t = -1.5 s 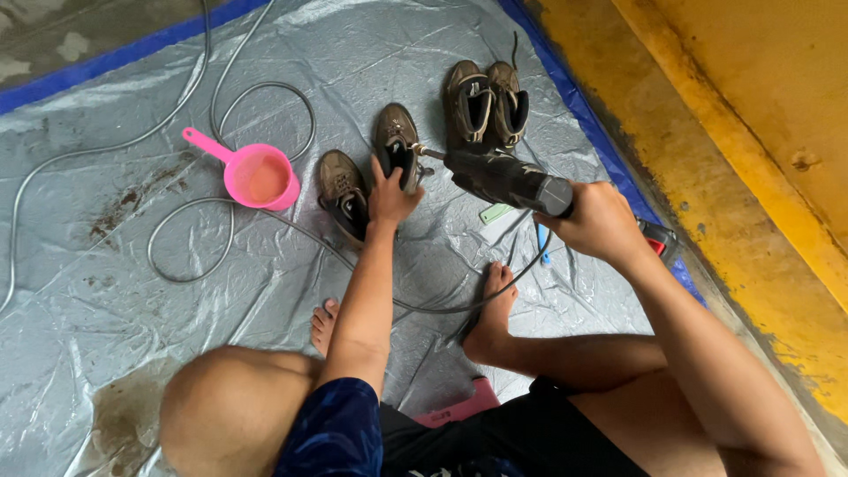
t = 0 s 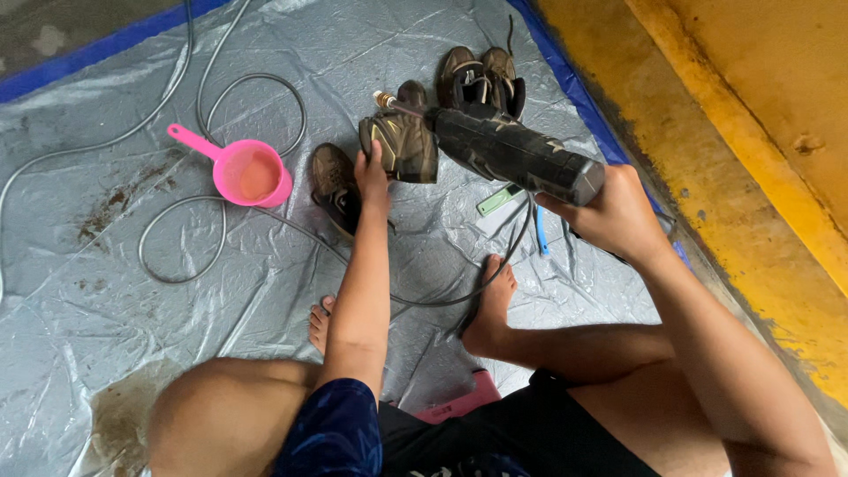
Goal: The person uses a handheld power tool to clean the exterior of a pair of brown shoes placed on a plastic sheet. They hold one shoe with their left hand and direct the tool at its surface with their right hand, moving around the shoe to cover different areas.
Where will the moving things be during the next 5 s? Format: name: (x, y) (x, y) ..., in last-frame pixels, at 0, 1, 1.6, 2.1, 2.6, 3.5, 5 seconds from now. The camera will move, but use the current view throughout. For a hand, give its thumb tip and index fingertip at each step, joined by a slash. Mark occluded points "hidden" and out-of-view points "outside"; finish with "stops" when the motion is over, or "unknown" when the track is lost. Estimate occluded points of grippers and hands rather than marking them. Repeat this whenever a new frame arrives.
black cordless pressure washer gun: (519, 155) (517, 155) (512, 155) (517, 167) (532, 164) (500, 164) (500, 155)
brown lace-up shoe: (407, 138) (404, 146) (402, 133) (408, 158) (417, 146) (390, 150) (392, 141)
left hand: (378, 136)/(366, 145) (425, 162)/(387, 141) (403, 146)/(379, 135) (393, 162)/(363, 154) (397, 128)/(397, 131) (369, 170)/(366, 160) (365, 146)/(361, 141)
right hand: (544, 202)/(564, 192) (539, 201)/(560, 191) (532, 200)/(557, 191) (541, 208)/(566, 200) (551, 209)/(577, 199) (521, 196)/(547, 180) (536, 189)/(541, 162)

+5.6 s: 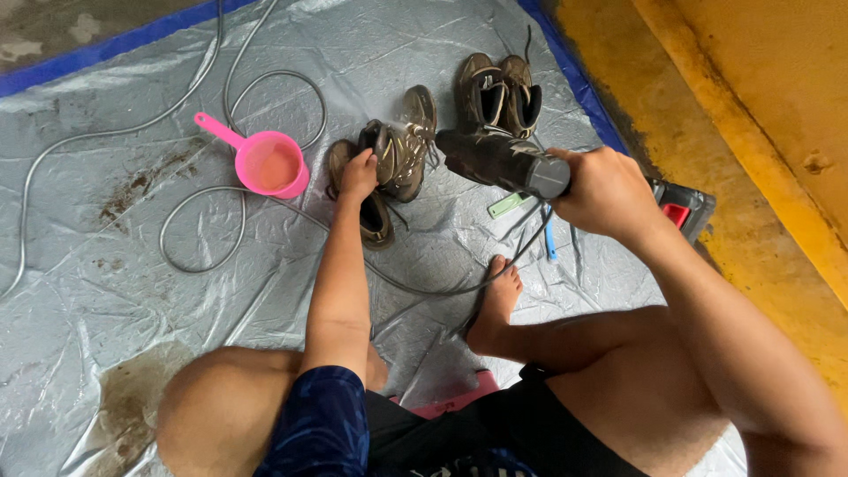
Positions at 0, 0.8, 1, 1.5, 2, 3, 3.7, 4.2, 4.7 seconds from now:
black cordless pressure washer gun: (511, 163) (495, 192) (498, 195) (501, 190) (516, 177) (494, 185) (499, 163) (513, 162) (520, 179)
right hand: (550, 203)/(547, 169) (538, 220)/(527, 189) (536, 218)/(532, 191) (538, 212)/(545, 197) (547, 209)/(562, 193) (537, 210)/(518, 177) (543, 200)/(530, 165) (545, 199)/(545, 174) (547, 209)/(558, 192)

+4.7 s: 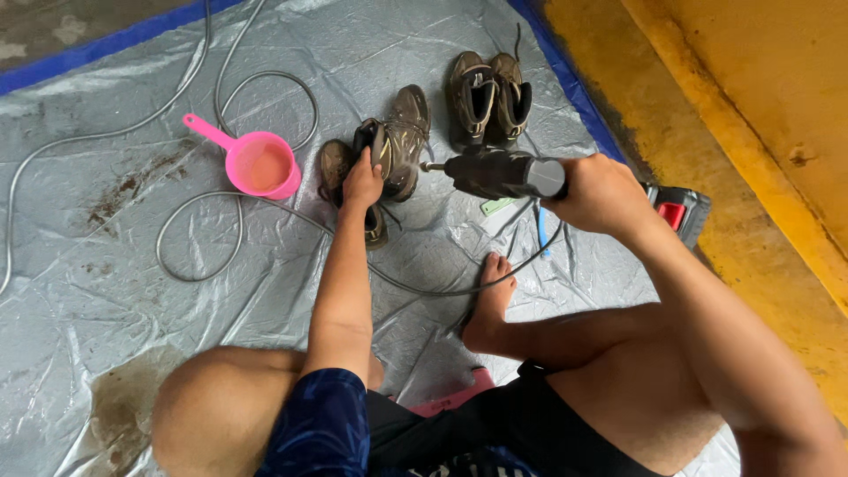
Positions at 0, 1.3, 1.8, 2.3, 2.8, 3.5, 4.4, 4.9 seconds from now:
black cordless pressure washer gun: (514, 175) (521, 152) (518, 150) (516, 143) (519, 149) (549, 156) (487, 197) (485, 196)
brown lace-up shoe: (400, 143) (403, 143) (402, 143) (403, 142) (407, 146) (402, 124) (414, 160) (416, 164)
left hand: (378, 164)/(367, 147) (383, 164)/(367, 146) (386, 165)/(368, 146) (388, 166)/(369, 146) (408, 156)/(385, 142) (388, 129)/(396, 127) (405, 156)/(408, 156) (399, 161)/(411, 149)
right hand: (542, 204)/(553, 187) (556, 189)/(559, 157) (550, 184)/(551, 148) (547, 177)/(557, 151) (553, 191)/(557, 153) (576, 193)/(587, 167) (535, 217)/(512, 186) (529, 218)/(508, 189)

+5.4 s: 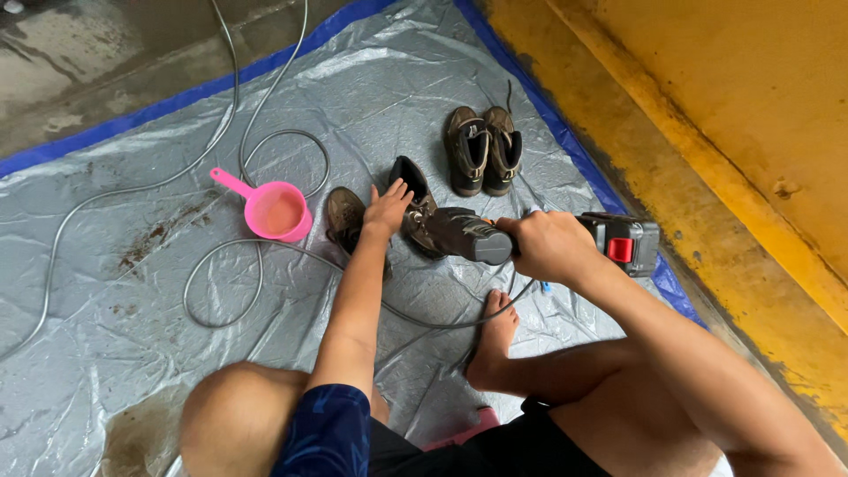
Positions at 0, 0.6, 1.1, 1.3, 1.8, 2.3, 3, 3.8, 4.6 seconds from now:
black cordless pressure washer gun: (477, 237) (496, 250) (493, 247) (496, 243) (484, 239) (468, 232) (476, 233) (482, 218) (496, 226)
brown lace-up shoe: (417, 207) (417, 207) (419, 206) (418, 213) (395, 195) stops
left hand: (396, 209)/(413, 194) (393, 217)/(410, 196) (431, 217)/(419, 197) (427, 206)/(402, 186) (405, 188)/(399, 177) (401, 238)/(398, 243) (401, 244)/(399, 246) (406, 237)/(408, 233) (395, 203)/(395, 191)
right hand: (518, 256)/(498, 229) (547, 267)/(526, 243) (541, 265)/(523, 241) (547, 262)/(525, 237) (524, 251)/(511, 229) (510, 243)/(504, 232) (514, 247)/(517, 234) (526, 237)/(512, 217) (544, 239)/(526, 220)

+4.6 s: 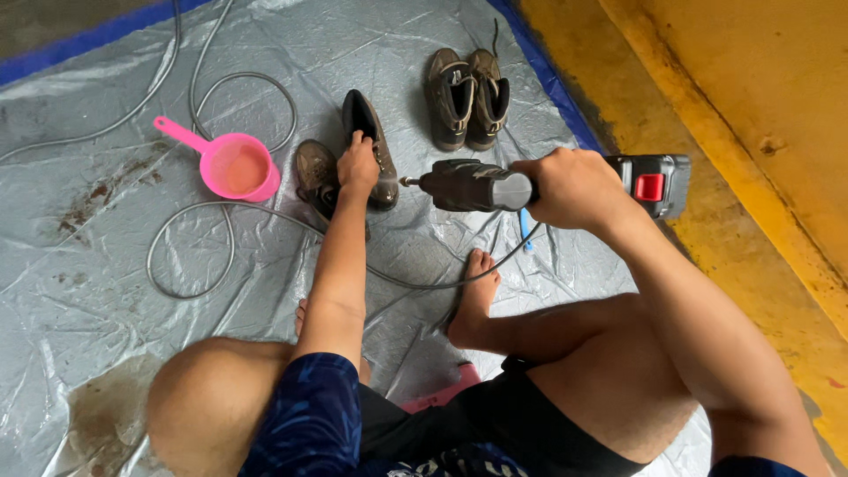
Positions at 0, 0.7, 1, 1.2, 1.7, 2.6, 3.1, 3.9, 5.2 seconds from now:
black cordless pressure washer gun: (484, 187) (483, 173) (485, 170) (488, 173) (488, 171) (498, 158) (490, 167) (500, 181) (510, 153)
brown lace-up shoe: (371, 150) (373, 149) (373, 149) (373, 146) (373, 148) (381, 147) (381, 147) (381, 148) (391, 146)
left hand: (370, 158)/(370, 144) (364, 136)/(367, 137) (392, 133)/(374, 127) (384, 125)/(374, 121) (381, 131)/(377, 127) (386, 129)/(380, 125) (389, 132)/(380, 128) (384, 132)/(379, 126) (380, 118)/(375, 118)
right hand: (536, 202)/(516, 180) (540, 200)/(516, 167) (541, 195)/(518, 168) (544, 195)/(520, 167) (541, 191)/(516, 166) (550, 191)/(530, 157) (541, 193)/(521, 167) (555, 202)/(530, 175) (571, 196)/(549, 151)

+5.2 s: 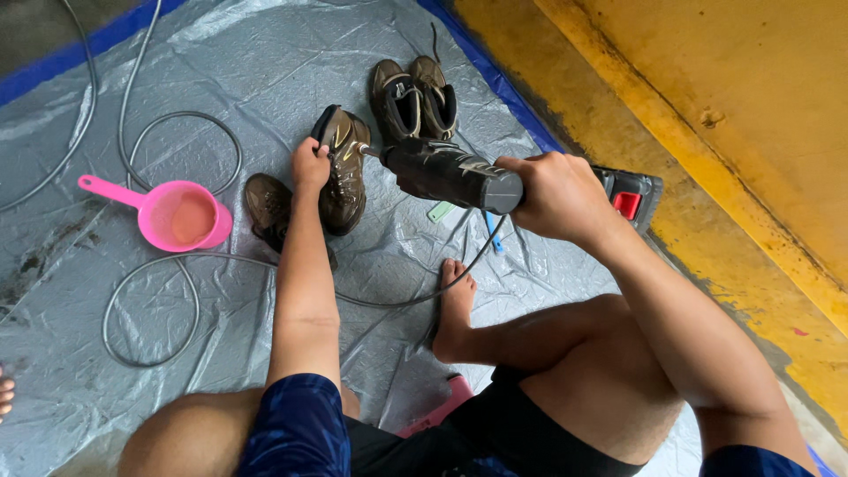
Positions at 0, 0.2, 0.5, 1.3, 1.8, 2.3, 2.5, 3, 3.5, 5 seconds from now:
black cordless pressure washer gun: (457, 176) (455, 175) (460, 166) (464, 160) (464, 152) (462, 148) (466, 156) (466, 159) (464, 169) (489, 178)
brown lace-up shoe: (342, 170) (341, 168) (342, 170) (343, 170) (343, 170) (342, 169) (343, 171) (348, 171) (346, 172) (373, 173)
left hand: (326, 144)/(321, 143) (323, 145)/(315, 118) (326, 146)/(324, 122) (324, 147)/(320, 122) (318, 148)/(323, 124) (330, 153)/(320, 122) (330, 153)/(321, 124) (333, 155)/(327, 125) (332, 158)/(329, 127) (372, 150)/(353, 142)
right hand: (523, 213)/(496, 169) (521, 211)/(492, 168) (515, 201)/(493, 161) (509, 195)/(496, 156) (509, 191)/(500, 156) (504, 183)/(493, 148) (510, 188)/(497, 156) (514, 197)/(495, 160) (512, 207)/(496, 169) (539, 215)/(519, 176)

